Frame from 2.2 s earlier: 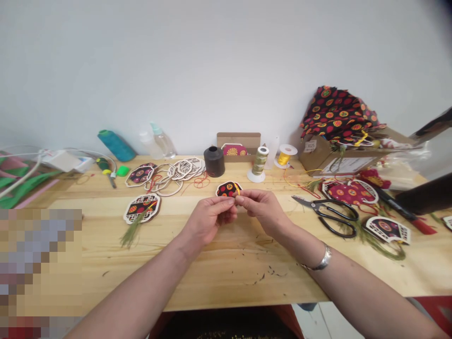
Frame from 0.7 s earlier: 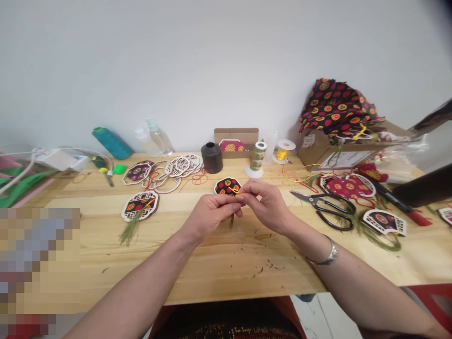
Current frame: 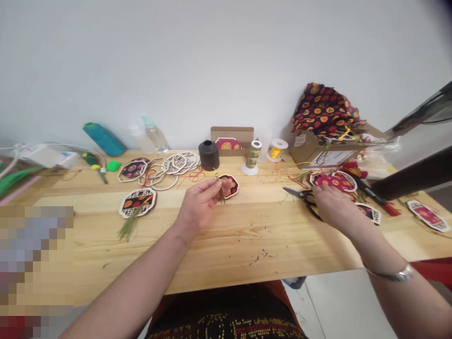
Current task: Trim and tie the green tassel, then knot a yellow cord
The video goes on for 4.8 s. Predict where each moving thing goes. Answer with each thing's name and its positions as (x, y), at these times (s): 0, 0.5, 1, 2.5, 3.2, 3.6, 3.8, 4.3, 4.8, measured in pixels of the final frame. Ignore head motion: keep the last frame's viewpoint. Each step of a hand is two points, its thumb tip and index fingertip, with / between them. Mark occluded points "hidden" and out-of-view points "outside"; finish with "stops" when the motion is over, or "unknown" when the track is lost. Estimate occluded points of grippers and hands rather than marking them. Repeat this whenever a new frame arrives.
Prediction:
black scissors: (309, 198) (309, 199) (280, 202) (255, 225) (271, 215) (259, 218) stops
green tassel with yellow loop: (222, 191) (219, 193) (220, 191) (213, 188) (218, 190) (225, 187) (229, 192) (233, 192) (236, 192)
left hand: (224, 183)/(227, 181) (217, 181)/(221, 179) (222, 180)/(225, 182) (215, 177)/(216, 177) (224, 184)/(225, 185) (227, 187)/(230, 190) (232, 194)/(236, 196) (234, 199)/(240, 200) (236, 196)/(240, 195)
right hand: (320, 195)/(313, 193) (326, 202)/(319, 199) (274, 219)/(273, 196) (255, 240)/(265, 223) (277, 219)/(274, 213) (266, 216)/(257, 215) (246, 193)/(243, 193) (237, 184)/(237, 190) (237, 185)/(239, 190)

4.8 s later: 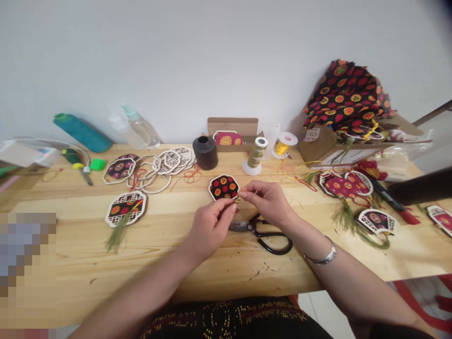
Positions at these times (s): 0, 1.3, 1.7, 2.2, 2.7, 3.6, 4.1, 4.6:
black scissors: (264, 233) (264, 233) (264, 233) (264, 233) (264, 233) (264, 233) (282, 225) (298, 219)
green tassel with yellow loop: (236, 202) (235, 203) (236, 204) (238, 207) (239, 209) (206, 227) (207, 229) (206, 212)
left hand: (237, 207)/(241, 204) (238, 207)/(241, 203) (237, 205)/(242, 207) (240, 209)/(245, 212) (241, 214)/(245, 222) (214, 225)/(213, 217) (214, 218)/(214, 216) (209, 207)/(209, 202)
right hand: (238, 194)/(240, 199) (239, 195)/(243, 202) (240, 194)/(245, 201) (245, 198)/(245, 203) (238, 200)/(244, 208) (287, 238)/(271, 233) (302, 235)/(294, 227) (250, 193)/(241, 184)

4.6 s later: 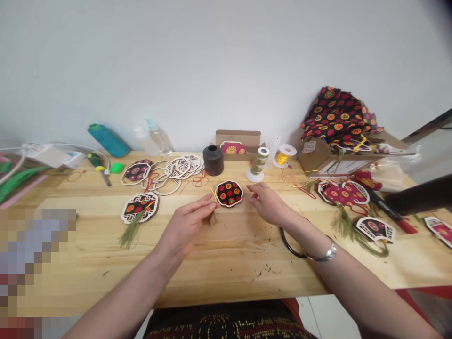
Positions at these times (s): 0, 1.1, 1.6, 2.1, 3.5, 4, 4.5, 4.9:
black scissors: (291, 243) (291, 243) (291, 243) (291, 243) (291, 243) (280, 218) (273, 226) (278, 210)
green tassel with yellow loop: (213, 213) (210, 216) (213, 214) (202, 235) stops
left hand: (217, 206)/(217, 202) (211, 215)/(212, 222) (219, 213)/(206, 222) (202, 206)/(200, 212) (240, 236)/(250, 233) (241, 234)/(249, 231) (244, 234)/(250, 232) (244, 235)/(250, 233)
right hand: (253, 197)/(245, 189) (246, 211)/(240, 213) (243, 220)/(235, 221) (248, 226)/(254, 236) (268, 197)/(276, 216) (282, 221)/(279, 223) (291, 233)/(280, 220) (289, 218)/(285, 210)

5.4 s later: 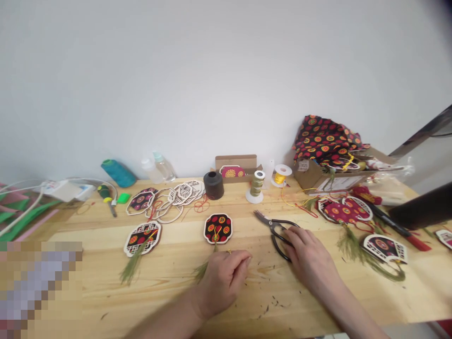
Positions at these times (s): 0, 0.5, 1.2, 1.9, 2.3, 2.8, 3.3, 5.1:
black scissors: (280, 232) (279, 242) stops
spool of yellow cord: (280, 175) (280, 175) (280, 173) (296, 222) (259, 228) (246, 209) (246, 208) hidden
spool of olive green thread: (256, 186) (256, 186) (256, 186) (256, 186) (256, 186) (257, 181) (243, 180) (237, 180)
yellow cord: hidden hidden hidden hidden (260, 283) (259, 271) (261, 276) (252, 276)
left hand: (246, 262)/(253, 258) (246, 260)/(252, 257) (247, 264)/(255, 262) (253, 273)/(240, 227) (266, 302)/(278, 325) (261, 290)/(259, 308) (264, 303)/(259, 308) (208, 307)/(200, 316)
right hand: (286, 240)/(283, 234) (294, 250)/(281, 241) (274, 176)/(287, 163) (296, 233)/(295, 200) (258, 242)/(258, 209) (248, 195)/(251, 184) (246, 173)/(243, 169) unknown

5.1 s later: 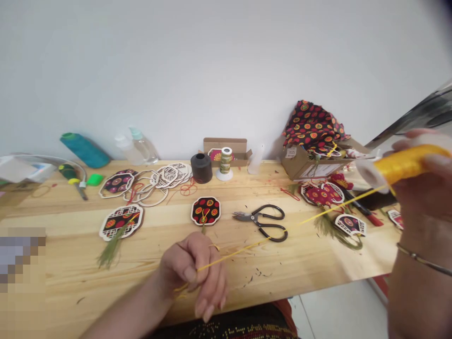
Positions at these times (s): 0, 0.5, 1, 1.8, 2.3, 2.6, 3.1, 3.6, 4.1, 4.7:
spool of yellow cord: hidden (251, 182) (240, 183) stops
yellow cord: (240, 251) (243, 293) (241, 283) (232, 218) (236, 207) (237, 210) (238, 212) (244, 210) stops
left hand: (197, 282)/(188, 291) (242, 338)/outside (241, 301)/(241, 313) (232, 210)/(232, 213) (238, 207)/(236, 211) (240, 209)/(241, 212) (243, 212)/(244, 214) (246, 217)/(247, 220) (245, 217)/(245, 223) (246, 218)/(246, 224)

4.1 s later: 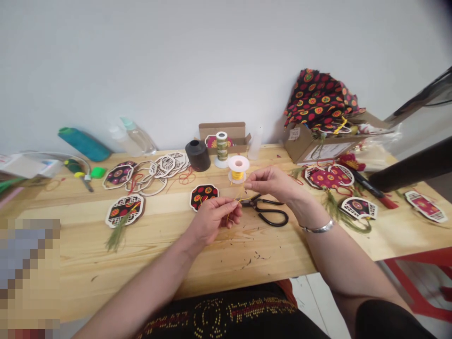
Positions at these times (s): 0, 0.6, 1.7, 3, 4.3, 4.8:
yellow cord: (241, 197) (240, 197) (246, 193) (250, 189) (236, 194) (228, 189)
left hand: (240, 203)/(241, 209) (242, 204)/(242, 210) (242, 204)/(245, 207) (240, 206)/(242, 210) (237, 199)/(238, 202) (230, 193)/(231, 194)
right hand: (244, 187)/(250, 191) (244, 188)/(245, 191) (251, 170)/(258, 178) (266, 168)/(262, 165) (265, 159)/(263, 155) outside

